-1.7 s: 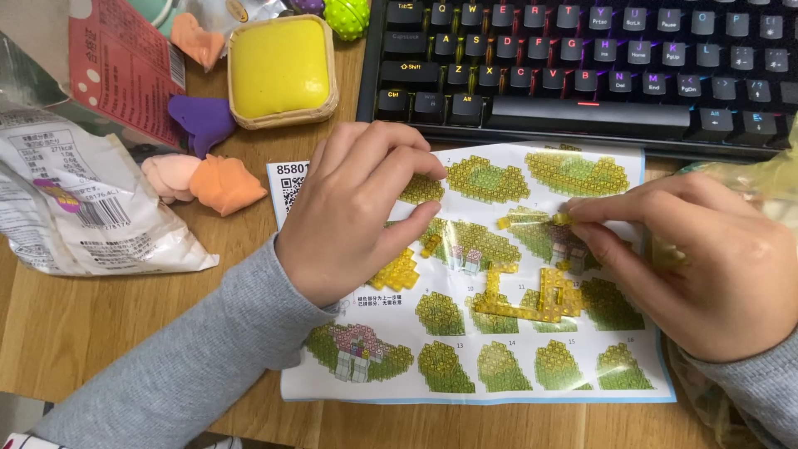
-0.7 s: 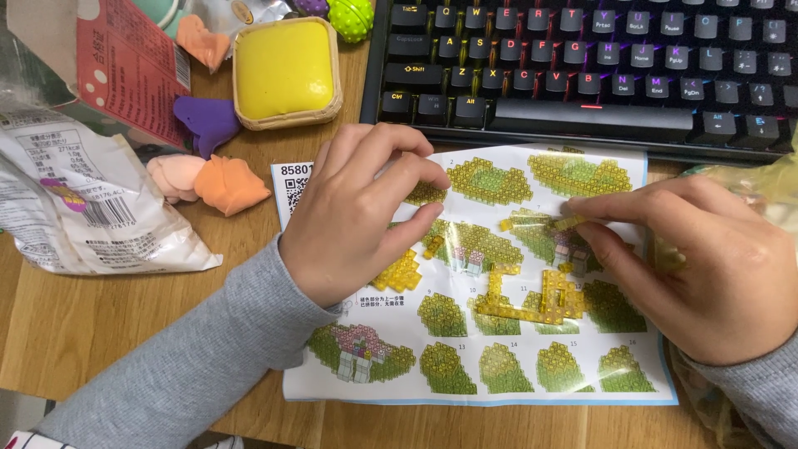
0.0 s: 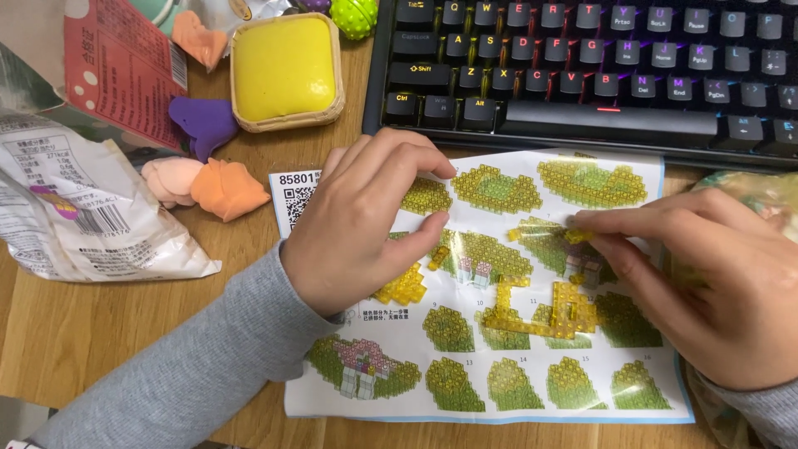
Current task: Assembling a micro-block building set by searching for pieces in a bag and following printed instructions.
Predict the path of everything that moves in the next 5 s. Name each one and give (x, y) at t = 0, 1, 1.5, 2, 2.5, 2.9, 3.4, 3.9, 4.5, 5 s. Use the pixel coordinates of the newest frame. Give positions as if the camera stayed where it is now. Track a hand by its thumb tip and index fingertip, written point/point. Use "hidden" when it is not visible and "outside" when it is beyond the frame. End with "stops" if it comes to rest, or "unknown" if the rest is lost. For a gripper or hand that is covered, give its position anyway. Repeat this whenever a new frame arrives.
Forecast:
translucent yellow plastic bag of blocks: (754, 200) (754, 200) (754, 200) outside outside outside outside outside outside outside
left hand: (440, 211)/(445, 178) (496, 254)/(495, 224) (692, 431)/outside (689, 425)/outside (691, 422)/(764, 432) (733, 388)/(751, 403) (742, 382)/(756, 382) (747, 379)/(736, 387) (731, 378)/(742, 396) outside
right hand: (612, 241)/(585, 213) outside outside outside outside outside outside outside (777, 224)/(766, 192) outside

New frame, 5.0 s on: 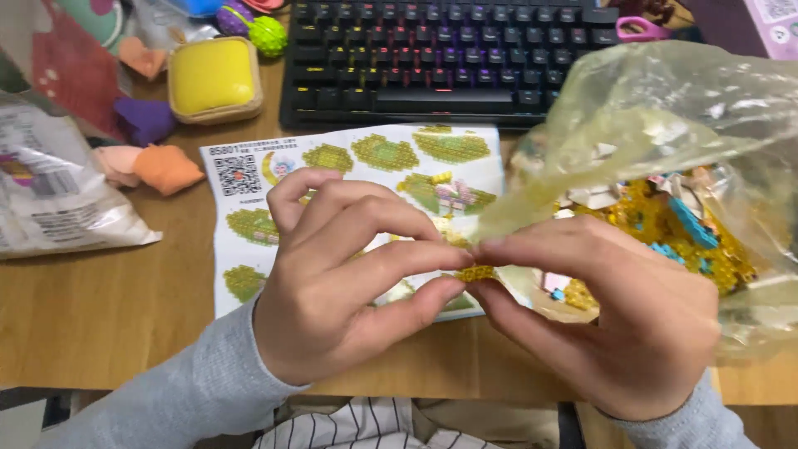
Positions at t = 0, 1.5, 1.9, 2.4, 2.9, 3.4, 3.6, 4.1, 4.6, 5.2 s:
translucent yellow plastic bag of blocks: (661, 187) (661, 187) (661, 187) (661, 187) (661, 187) (661, 187) (661, 187) (661, 187) (729, 196) (732, 150)
translucent yellow brick: (475, 272) (461, 183) stops
left hand: (461, 275)/(458, 259) (283, 38)/(277, 26) (397, 118)/(481, 105) (566, 318)/(565, 324) (554, 325)/(563, 327) (558, 326)/(562, 329) (554, 320)/(564, 328) (554, 322)/(561, 324) (550, 307)/(558, 316) (531, 288)/(556, 284)
right hand: (471, 278)/(492, 246) (504, 196)/(489, 176) (685, 293)/(666, 269) (649, 360)/(627, 323) (629, 322)/(633, 314) (661, 323)/(666, 307) (656, 320)/(669, 317) (609, 312)/(614, 279) (600, 277)/(599, 253) (592, 243)/(605, 247)

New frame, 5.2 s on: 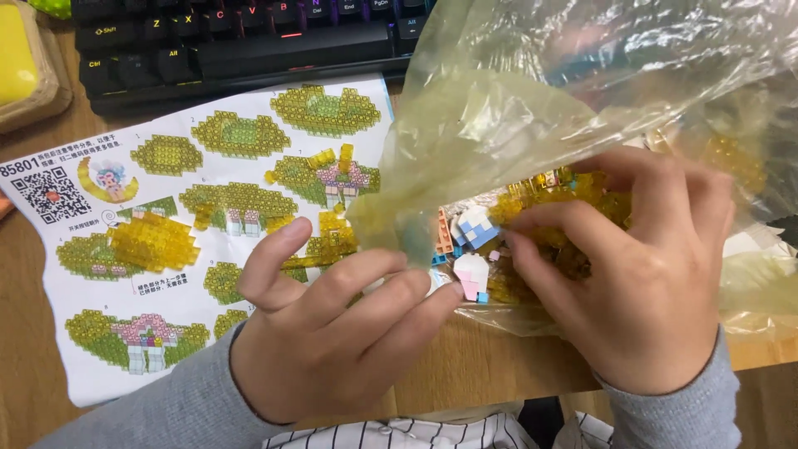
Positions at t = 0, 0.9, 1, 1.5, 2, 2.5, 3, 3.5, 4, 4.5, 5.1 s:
translucent yellow plastic bag of blocks: (586, 150) (596, 143) (606, 142) (608, 131) (605, 128) (606, 127) (599, 128) (589, 125) (602, 125) (618, 126) (592, 84)
left hand: (407, 312)/(451, 292) (451, 334)/(416, 314) (453, 348)/(451, 280) (414, 283)/(405, 224) (411, 284)/(390, 218) (410, 281)/(384, 209) (411, 281)/(381, 199) (409, 304)/(351, 197) (412, 321)/(369, 218) (420, 315)/(390, 235) outside/(177, 422)
right hand: (512, 216)/(526, 222) (503, 122)/(558, 48) (555, 104)/(608, 81) (556, 124)/(599, 89) (483, 158)/(503, 105) (528, 187)/(512, 165) (507, 212)/(507, 188) (528, 267)/(530, 249) (567, 134)/(600, 146) (580, 109)/(582, 54) (288, 396)/(298, 395)

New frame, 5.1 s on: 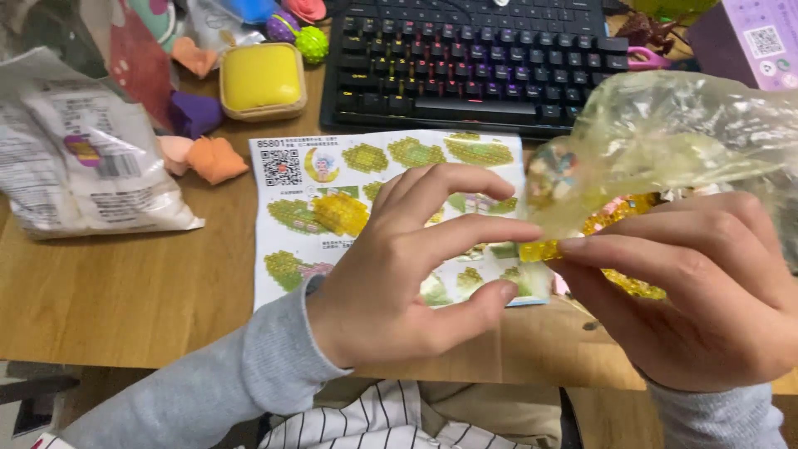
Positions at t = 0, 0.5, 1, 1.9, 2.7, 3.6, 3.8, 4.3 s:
long translucent yellow brick: (539, 251) (423, 192) (440, 184) hidden (420, 214) (404, 196) stops
left hand: (508, 287)/(535, 233) (414, 207)/(423, 179) (439, 186)/(437, 172) (402, 196)/(436, 201) (434, 226)/(419, 201) (421, 208)/(398, 185) (421, 208)/(400, 184) (415, 199)/(408, 178)
right hand: (554, 251)/(578, 239) (443, 191)/(447, 185) (495, 176)/(496, 167) (445, 253)/(446, 225) (489, 206)/(480, 188) (503, 198)/(488, 198) (481, 191)/(475, 178) (487, 215)/(471, 190)

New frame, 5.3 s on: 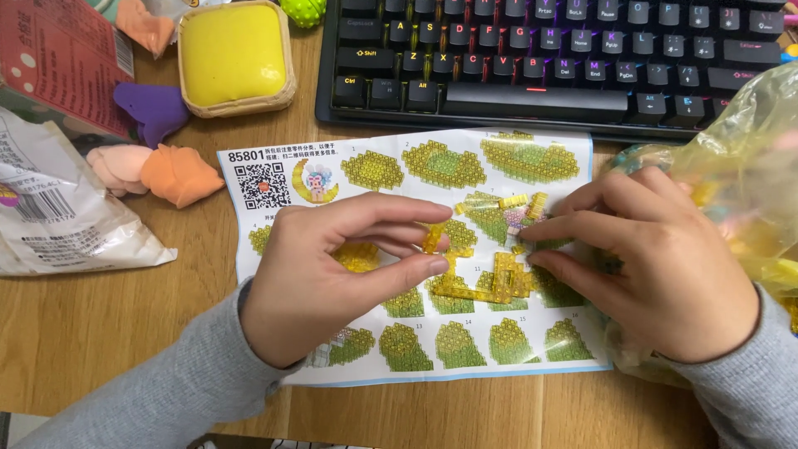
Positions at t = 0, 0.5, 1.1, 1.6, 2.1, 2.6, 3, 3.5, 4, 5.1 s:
long translucent yellow brick: (433, 238) (360, 172) (349, 167) (372, 180) (417, 237) (425, 250) (431, 268) (438, 283) (439, 276) (443, 252)
tiny translucent yellow brick: hidden (527, 247) (514, 253) (498, 259) (496, 249) (501, 255) (498, 258) (483, 259) (476, 258) (465, 250)
left hand: (440, 265)/(443, 214) (392, 200)/(361, 149) (379, 198)/(354, 142) (397, 211)/(378, 156) (428, 277)/(432, 215) (434, 287)/(437, 228) (442, 306)/(444, 248) (447, 322)/(450, 269) (447, 308)/(457, 259) (431, 266)/(451, 228)
right hand: (539, 261)/(527, 238) (534, 261)/(530, 235) (453, 220)/(456, 209) (508, 275)/(495, 230) (503, 264)/(496, 232) (503, 274)/(504, 243) (495, 285)/(510, 253) (485, 280)/(494, 257) (489, 265)/(486, 256) (479, 264)/(465, 236)

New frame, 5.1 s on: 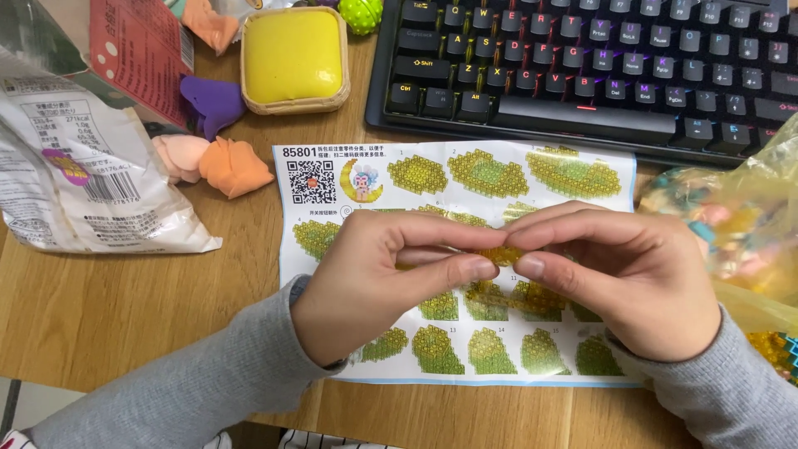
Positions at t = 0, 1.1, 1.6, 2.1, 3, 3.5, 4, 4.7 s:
long translucent yellow brick: (495, 256) (499, 259) (498, 265) (498, 264) (500, 269) (499, 269) (501, 273) (498, 266)
left hand: (485, 269)/(502, 234) (491, 278)/(504, 232) (491, 289)/(506, 248) (490, 286)/(503, 250) (492, 290)/(506, 253) (489, 288)/(503, 258) (490, 294)/(503, 262) (490, 288)/(500, 255)
right hand: (527, 270)/(514, 243) (532, 264)/(522, 243) (533, 273)/(518, 255) (533, 270)/(518, 255) (534, 276)/(522, 258) (533, 278)/(520, 257) (534, 279)/(522, 258) (538, 267)/(522, 251)

